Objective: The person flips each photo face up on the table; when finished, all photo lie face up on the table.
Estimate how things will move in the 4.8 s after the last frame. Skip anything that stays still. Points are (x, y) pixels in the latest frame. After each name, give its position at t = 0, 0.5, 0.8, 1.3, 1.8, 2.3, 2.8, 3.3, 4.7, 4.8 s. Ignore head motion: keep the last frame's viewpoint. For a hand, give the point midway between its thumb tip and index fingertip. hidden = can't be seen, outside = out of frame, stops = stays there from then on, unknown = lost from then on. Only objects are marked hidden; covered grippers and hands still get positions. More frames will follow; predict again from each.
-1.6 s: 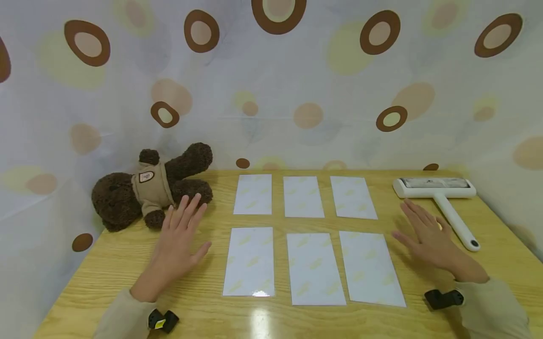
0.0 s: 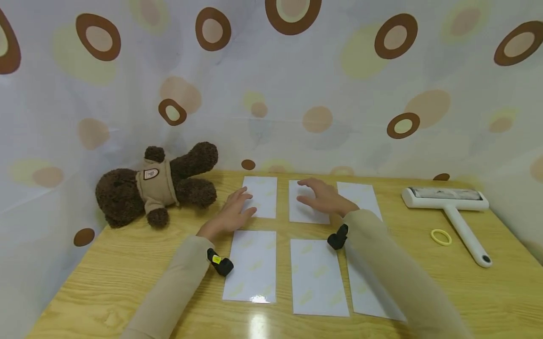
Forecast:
left hand: (261, 202) (258, 205) (256, 205) (257, 206) (256, 204) (250, 200) (260, 191) (266, 185) (261, 209) unknown
right hand: (304, 189) (282, 186) (277, 185) (276, 184) (276, 184) (275, 182) (271, 171) (260, 158) (269, 194) (269, 194)

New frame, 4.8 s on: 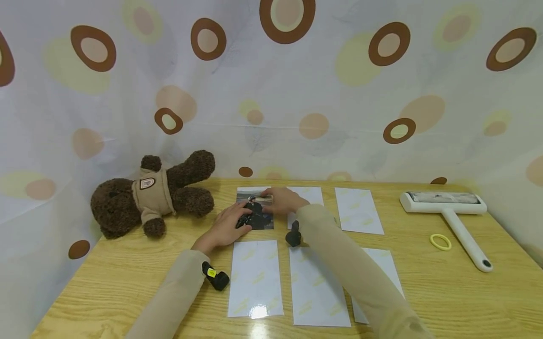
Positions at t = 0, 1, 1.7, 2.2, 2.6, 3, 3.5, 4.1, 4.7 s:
right hand: (267, 201) (298, 189) (312, 192) (314, 191) (316, 192) (315, 189) (310, 181) (313, 180) (319, 192)

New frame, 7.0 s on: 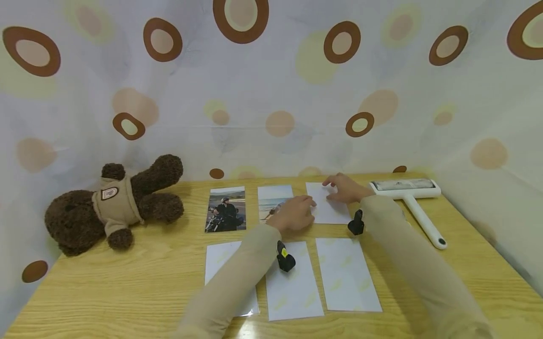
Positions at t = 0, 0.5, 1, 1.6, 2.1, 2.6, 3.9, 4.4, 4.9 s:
left hand: (319, 209) (325, 211) (320, 198) (330, 183) (337, 184) (332, 196) (324, 207) (323, 202) (317, 213)
right hand: (329, 191) (329, 192) (331, 187) (325, 161) (328, 176) (339, 178) (332, 199) (331, 198) (324, 200)

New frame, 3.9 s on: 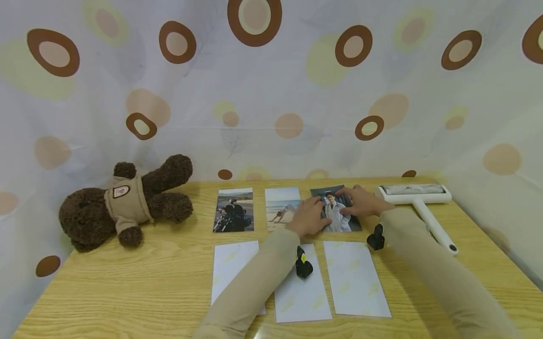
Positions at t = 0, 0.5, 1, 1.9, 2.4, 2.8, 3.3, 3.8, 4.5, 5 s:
left hand: (332, 210) (331, 205) (325, 216) (264, 248) (240, 269) (239, 277) (229, 262) (230, 252) (230, 247) (238, 254)
right hand: (340, 202) (339, 202) (332, 203) (289, 224) (262, 241) (256, 250) (256, 248) (248, 241) (235, 240) (244, 235)

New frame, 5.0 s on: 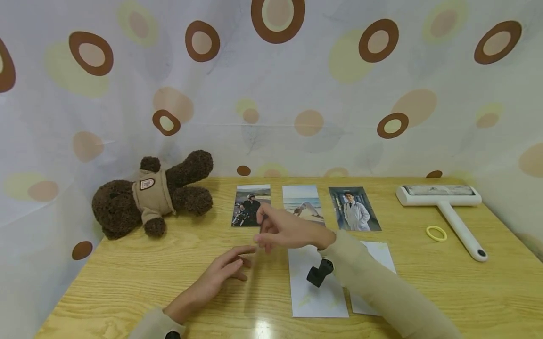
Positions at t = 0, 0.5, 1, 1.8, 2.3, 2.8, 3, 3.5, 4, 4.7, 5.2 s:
photo of a woman sitting by the sea: (317, 279) (317, 279) (317, 279) (317, 279) (317, 279) (317, 279) (317, 279) (317, 279) (320, 279) (321, 278) (310, 268)
left hand: (256, 249) (261, 261) (256, 267) (250, 269) (251, 266) (270, 271) (282, 271) (309, 280) (309, 281) (304, 258) (306, 244)
right hand: (263, 230) (270, 239) (271, 252) (266, 254) (270, 251) (299, 248) (310, 248) (322, 251) (323, 253) (325, 251) (313, 234)

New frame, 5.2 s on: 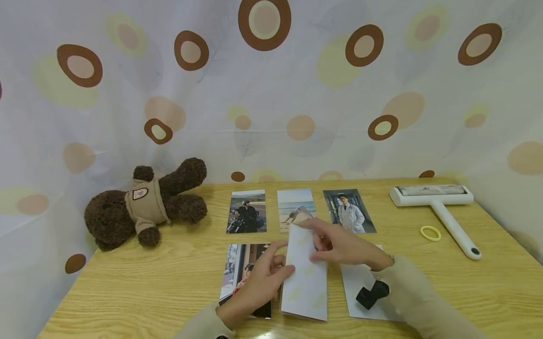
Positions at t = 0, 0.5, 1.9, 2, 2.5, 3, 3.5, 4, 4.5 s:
photo of a woman sitting by the sea: (305, 273) (310, 276) (309, 284) stops
left hand: (300, 248) (308, 252) (310, 284) (310, 282) (322, 274) (357, 275) (365, 283) (360, 260) (362, 248)
right hand: (307, 238) (310, 242) (321, 257) (322, 256) (335, 246) (362, 247) (373, 250) (375, 255) (375, 241)

